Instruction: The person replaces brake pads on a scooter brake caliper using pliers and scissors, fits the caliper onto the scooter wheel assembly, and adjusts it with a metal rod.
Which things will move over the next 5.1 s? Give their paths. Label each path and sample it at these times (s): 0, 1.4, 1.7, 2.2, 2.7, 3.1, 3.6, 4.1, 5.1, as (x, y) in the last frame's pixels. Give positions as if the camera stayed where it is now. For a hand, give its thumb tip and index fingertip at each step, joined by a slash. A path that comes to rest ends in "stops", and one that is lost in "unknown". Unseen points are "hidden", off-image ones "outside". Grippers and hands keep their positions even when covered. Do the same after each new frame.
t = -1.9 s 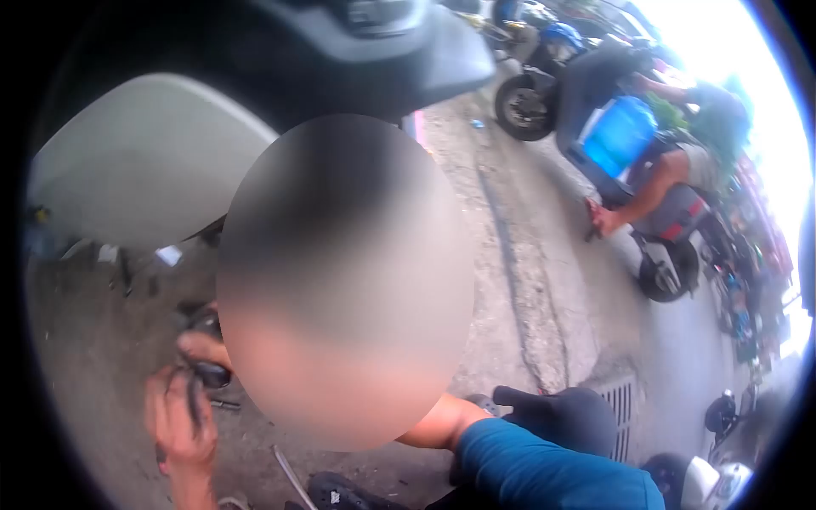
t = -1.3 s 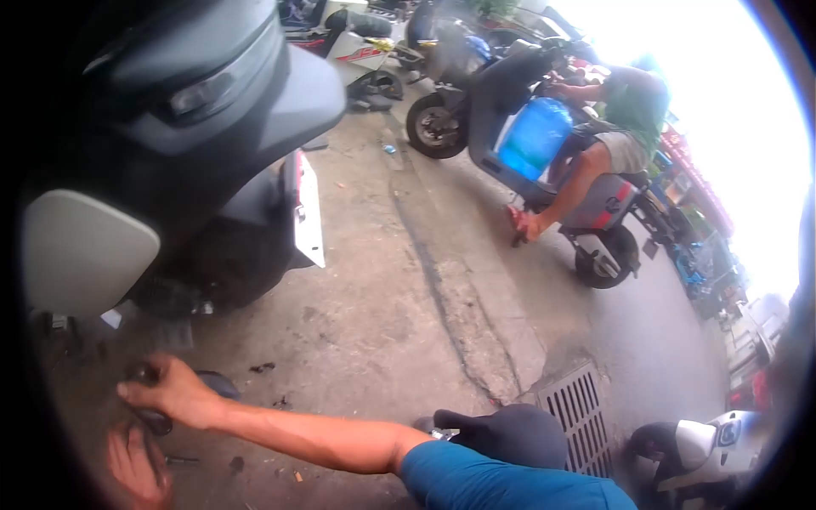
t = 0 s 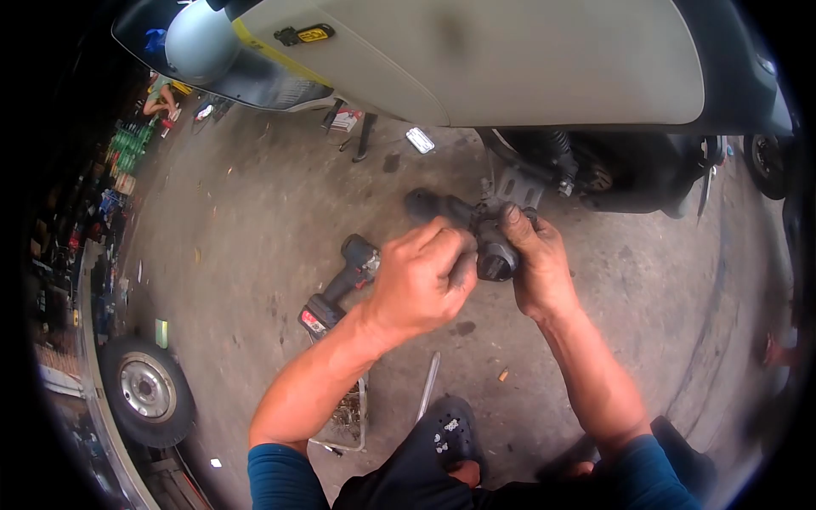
black brake caliper: (496, 242) (498, 287) (502, 278) (447, 329) (445, 331) (443, 330) (450, 324) (462, 317) (495, 306)
left hand: (467, 258)/(468, 248) (418, 344)/(418, 338) (417, 339)/(416, 333) (425, 331)/(429, 323) (432, 336)/(434, 326) (416, 338)/(417, 322) (430, 335)/(438, 332) (442, 332)/(446, 332) (337, 490)/(328, 472)
right hand: (510, 208)/(487, 210) (501, 284)/(492, 268) (508, 274)/(493, 258) (444, 339)/(453, 308) (438, 315)/(454, 303) (442, 318)/(447, 298) (432, 332)/(454, 302) (444, 325)/(447, 302) outside

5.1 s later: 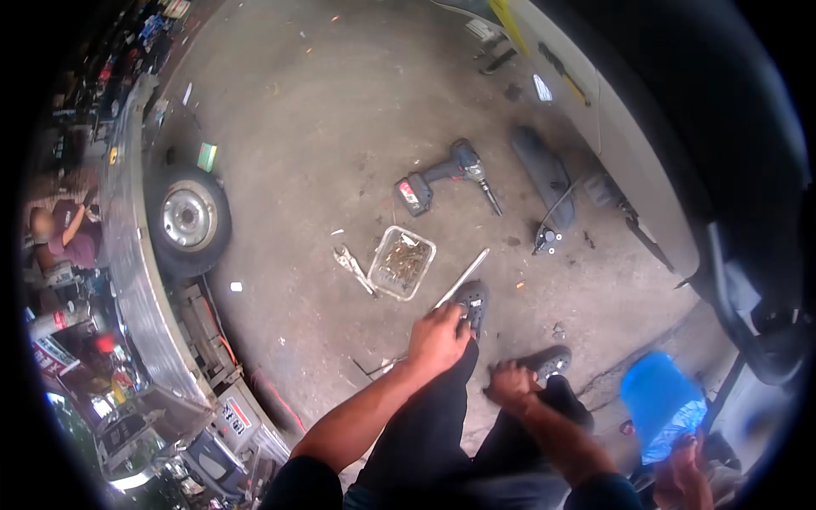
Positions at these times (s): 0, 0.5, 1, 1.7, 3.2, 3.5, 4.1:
left hand: (471, 326)/(468, 316) outside outside (119, 305)/(120, 303) (135, 42)/(138, 45) (141, 18)/(146, 20) outside
right hand: (486, 389)/(497, 370) (573, 467)/(573, 463) (472, 465)/(478, 459) (150, 245)/(154, 241) (126, 17)/(132, 21) unknown

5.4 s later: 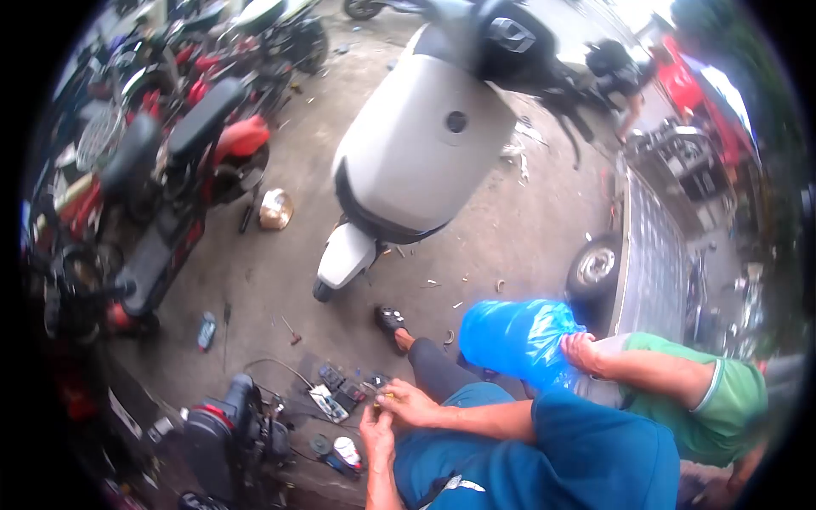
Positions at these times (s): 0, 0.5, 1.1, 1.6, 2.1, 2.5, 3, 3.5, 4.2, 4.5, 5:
yellow-handled cutting pliers: (377, 391) (546, 349) (639, 255) (663, 200) (652, 134) (595, 111) (576, 99) (548, 67) (530, 80) (515, 93) (477, 110)
left hand: (390, 407)/(387, 399) (541, 367)/(535, 360) (634, 264)/(630, 260) (662, 202)/(655, 202) (656, 144)/(654, 145) (601, 117)/(592, 117) (583, 103)/(578, 106) (555, 70)/(550, 73) (534, 76)/(532, 81) (519, 90)/(518, 94) (479, 108)/(477, 110)
right hand: (382, 396)/(381, 393) (552, 333)/(537, 338) (653, 244)/(642, 247) (673, 202)/(670, 202) (655, 128)/(650, 131) (628, 148)/(627, 157) (615, 98)/(614, 101) (574, 66)/(570, 69) (540, 34)/(539, 38) (494, 60)/(487, 62) (467, 103)/(460, 106)

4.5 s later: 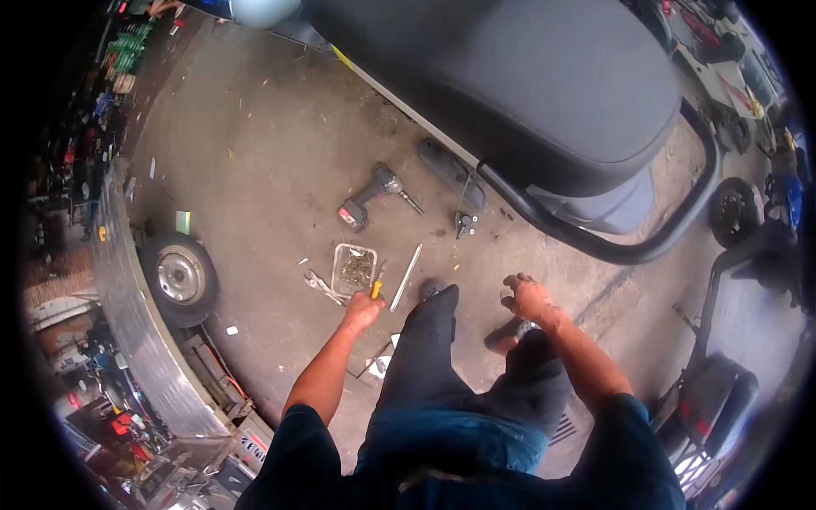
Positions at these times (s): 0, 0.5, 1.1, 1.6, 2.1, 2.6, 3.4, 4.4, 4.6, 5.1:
yellow-handled cutting pliers: (377, 286) (421, 229) (416, 222) (431, 212) (419, 224) (421, 236) stops
left hand: (383, 304)/(380, 300) (428, 240)/(428, 237) (399, 233)/(404, 221) (414, 216)/(417, 207) (402, 239)/(406, 226) (405, 252)/(410, 236) (408, 258)/(409, 240) stops
right hand: (503, 307)/(505, 286) (458, 236)/(454, 214) (481, 191)/(453, 197) (475, 197)/(455, 203) (463, 209)/(450, 207) (463, 228)/(450, 206) (454, 232)/(448, 207) (451, 240)/(447, 208) stops

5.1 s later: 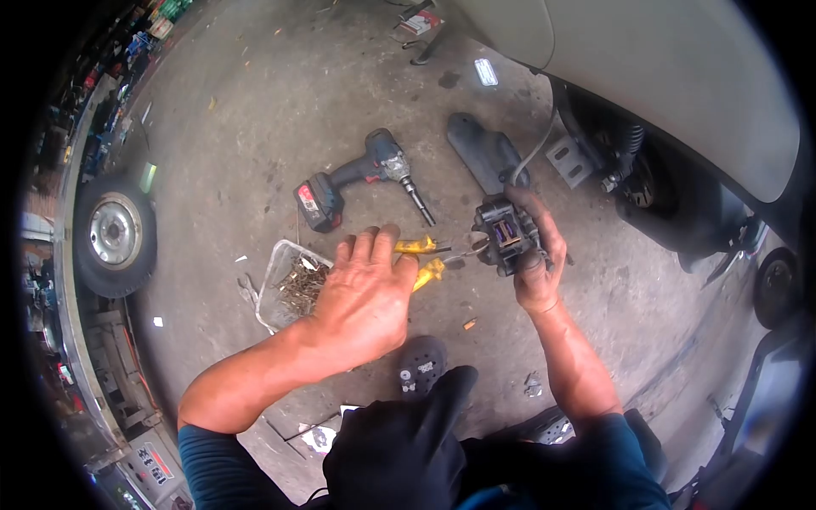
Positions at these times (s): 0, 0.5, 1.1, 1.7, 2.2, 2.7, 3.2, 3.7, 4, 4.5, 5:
black brake caliper: (507, 235) (501, 232) (550, 218) (560, 225) (547, 221) (513, 218) (489, 221) (493, 225) (518, 213) (536, 210) (542, 234)
yellow-handled cutting pliers: (430, 258) (425, 252) (448, 201) (480, 188) (462, 196) (450, 192) (425, 203) (403, 236) (410, 247) (425, 256) (379, 289)
left hand: (391, 297)/(399, 262) (387, 285)/(391, 252) (414, 206)/(412, 177) (436, 187)/(452, 157) (420, 195)/(433, 170) (404, 190)/(409, 172) (383, 208)/(384, 198) (367, 261)/(383, 237) (392, 282)/(401, 258) (410, 286)/(417, 262) (380, 306)/(374, 295)
right hand: (539, 262)/(507, 190) (530, 258)/(501, 190) (583, 152)/(514, 180) (582, 154)/(520, 183) (583, 157)/(518, 172) (551, 177)/(493, 178) (505, 203)/(482, 185) (518, 213)/(493, 186) (562, 179)/(510, 172) (578, 175)/(523, 166) (574, 210)/(540, 204)

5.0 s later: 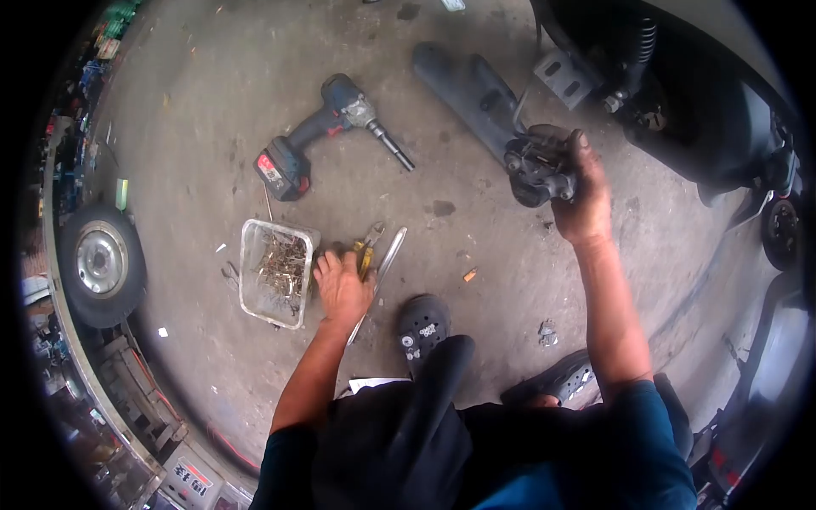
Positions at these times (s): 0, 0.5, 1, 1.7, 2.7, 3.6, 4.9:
black brake caliper: (542, 166) (551, 174) (539, 178) (524, 182) (627, 174) (512, 204) (524, 172)
left hand: (366, 272)/(357, 260) (401, 278)/(395, 271) (422, 282)/(415, 278) (427, 264)/(420, 266) (467, 296)/(472, 280) (377, 241)/(377, 226) (354, 228)/(351, 219)
right hand: (581, 132)/(535, 128) (596, 139)/(548, 135) (582, 137)/(538, 133) (558, 146)/(526, 142) (691, 123)/(614, 109) (495, 221)/(507, 181) (569, 127)/(516, 132)

